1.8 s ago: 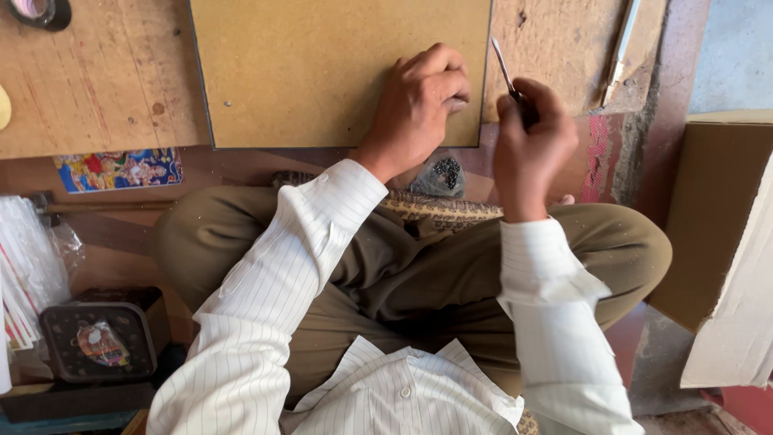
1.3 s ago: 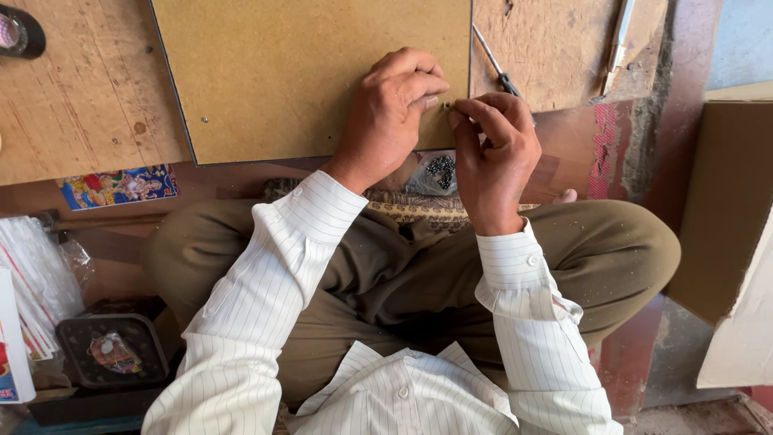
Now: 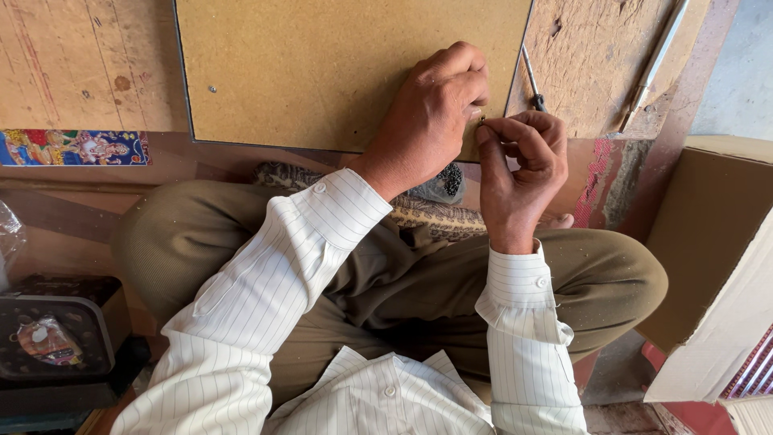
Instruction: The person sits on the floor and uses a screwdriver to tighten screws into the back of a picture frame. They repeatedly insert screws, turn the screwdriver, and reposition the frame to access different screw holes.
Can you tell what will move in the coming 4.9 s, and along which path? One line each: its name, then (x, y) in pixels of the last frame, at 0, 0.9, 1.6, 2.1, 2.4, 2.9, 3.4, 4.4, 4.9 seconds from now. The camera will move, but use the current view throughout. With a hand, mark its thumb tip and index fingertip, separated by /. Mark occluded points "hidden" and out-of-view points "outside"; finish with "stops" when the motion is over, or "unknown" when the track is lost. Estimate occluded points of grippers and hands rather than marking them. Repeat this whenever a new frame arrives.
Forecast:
black-handled screwdriver: (535, 92) (535, 92) (535, 92) (535, 92) (535, 92) (535, 92) (565, 142) (521, 172) (523, 165)
right hand: (483, 131)/(490, 124) (488, 127)/(492, 121) (489, 128)/(495, 120) (491, 127)/(495, 121) (492, 125)/(495, 119) (498, 129)/(508, 122) (560, 168)/(575, 153) (535, 195)/(533, 178) (538, 182)/(532, 169)

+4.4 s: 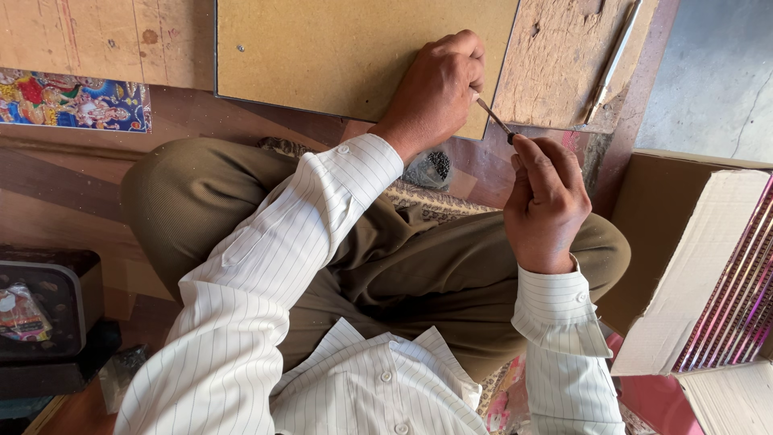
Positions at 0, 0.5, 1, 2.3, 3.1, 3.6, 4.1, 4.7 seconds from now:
black-handled screwdriver: (510, 137) (513, 127) (521, 116) (514, 120) (513, 114) (503, 129) (507, 128) (502, 112)
left hand: (473, 89)/(471, 93) (473, 84)/(471, 91) (472, 85)/(468, 90) (470, 84)/(472, 100) (465, 81)/(468, 98) (468, 80)/(469, 91) (464, 80)/(471, 93) (455, 86)/(461, 99)
right hand: (521, 157)/(521, 138) (525, 142)/(521, 128) (537, 127)/(538, 116) (520, 129)/(522, 124) (509, 107)/(526, 124) (505, 144)/(510, 114) (521, 130)/(504, 132) (502, 106)/(496, 106)

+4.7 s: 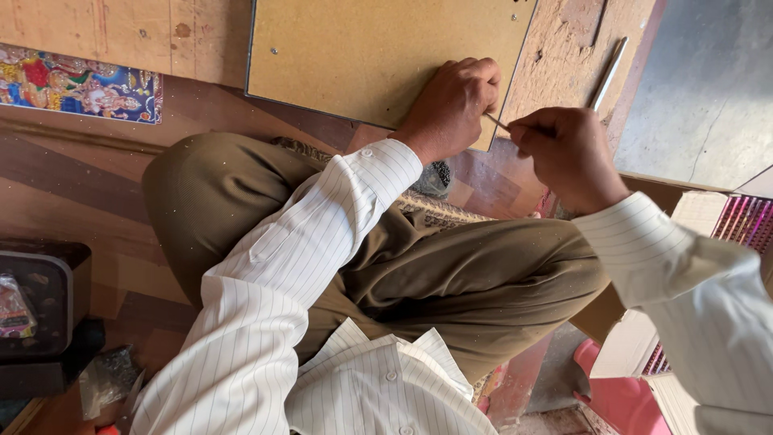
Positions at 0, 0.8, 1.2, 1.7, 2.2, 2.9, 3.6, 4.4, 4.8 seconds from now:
black-handled screwdriver: (515, 133) (512, 147) (504, 133) (516, 148) (511, 141) (514, 139) (515, 139) (513, 150) (518, 151)
right hand: (516, 128)/(510, 127) (508, 145)/(518, 141) (493, 133)/(501, 132) (518, 162)/(518, 144) (512, 151)/(511, 139) (515, 149)/(511, 141) (518, 145)/(514, 137) (509, 157)/(509, 135) (515, 159)/(519, 135)

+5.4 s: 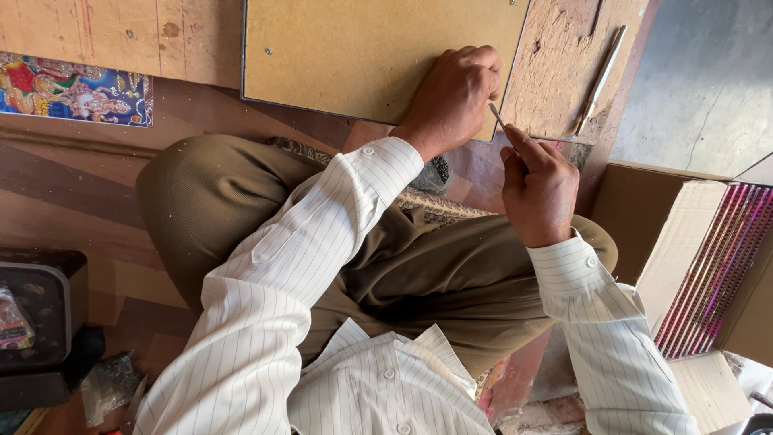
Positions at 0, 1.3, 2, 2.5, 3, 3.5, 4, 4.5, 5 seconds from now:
black-handled screwdriver: (510, 137) (517, 137) (548, 133) (561, 122) (545, 117) (539, 115) (532, 112) stops
left hand: (483, 86)/(485, 103) (484, 92)/(481, 107) (482, 84)/(499, 89) (533, 115)/(546, 109) (518, 113)/(531, 105) (509, 109)/(523, 101) (503, 113)/(513, 101) (499, 112)/(507, 104) (494, 112)/(504, 106)
right hand: (508, 150)/(509, 126) (514, 146)/(510, 124) (531, 138)/(539, 117) (564, 119)/(616, 93) (565, 116)/(601, 94) (557, 117)/(591, 95) (550, 114)/(580, 95) (559, 124)/(591, 100) (547, 117)/(565, 109)

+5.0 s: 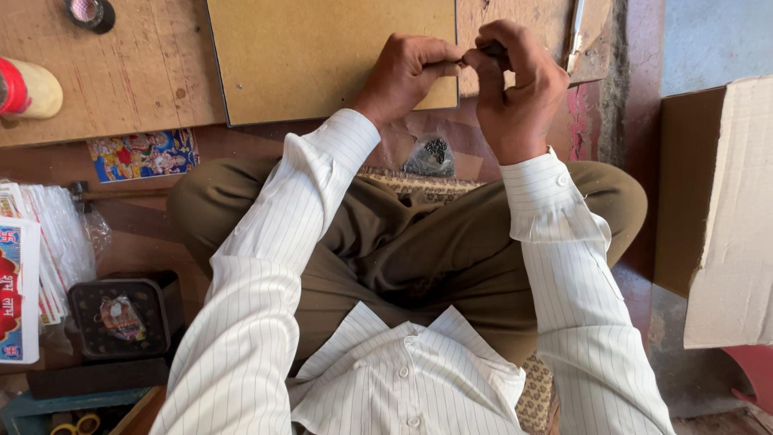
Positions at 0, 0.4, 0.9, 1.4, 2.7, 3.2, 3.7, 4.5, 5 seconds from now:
black-handled screwdriver: (476, 56) (473, 54) (474, 55) (460, 58) (458, 52) (462, 50) (458, 55) (462, 49) (467, 49)
left hand: (458, 68)/(465, 59) (459, 67)/(464, 57) (455, 70)/(459, 58) (458, 67)/(460, 56) (456, 65)/(458, 52) (453, 60)/(448, 59) (455, 63)/(457, 52) (450, 63)/(454, 53) (452, 63)/(450, 55)
right hand: (478, 48)/(485, 31) (477, 47)/(486, 30) (470, 45)/(486, 38) (469, 44)/(465, 25) (465, 48)/(466, 16) (459, 57)/(471, 32) (461, 54)/(464, 33) (454, 42)/(461, 35) (455, 45)/(471, 18)

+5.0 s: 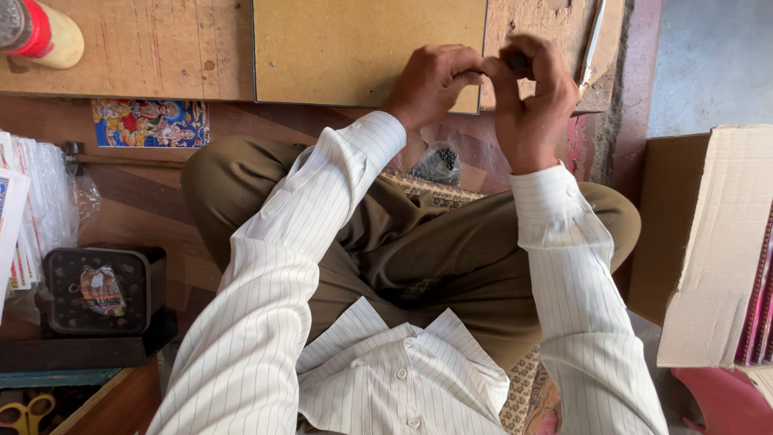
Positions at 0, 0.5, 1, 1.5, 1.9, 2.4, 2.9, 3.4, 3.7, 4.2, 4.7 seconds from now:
black-handled screwdriver: (502, 64) (496, 64) (504, 65) (507, 64) (503, 59) (501, 59) (504, 62) (613, 78) (584, 102) (582, 73) (592, 99)
picture frame with brown backing board: (368, 53) (368, 53) (368, 53) (368, 53) (368, 53) (368, 53) (368, 53) (374, 61) (391, 61) (413, 48) (413, 48)
left hand: (482, 75)/(481, 68) (482, 76)/(480, 67) (479, 69)/(485, 67) (476, 68)/(488, 63) (486, 70)/(491, 62) (474, 70)/(482, 64) (471, 67)/(490, 65) (468, 101)/(474, 53) (487, 97)/(494, 53) (458, 157)/(460, 161) (459, 155)/(461, 160)
right hand: (496, 57)/(517, 34) (495, 57)/(497, 48) (499, 60)/(507, 37) (495, 49)/(512, 44) (508, 52)/(523, 23) (506, 51)/(506, 41) (499, 48)/(523, 50) (665, 48)/(655, 50) (637, 48)/(625, 53) (557, 55)/(562, 69) (598, 50)/(594, 58)

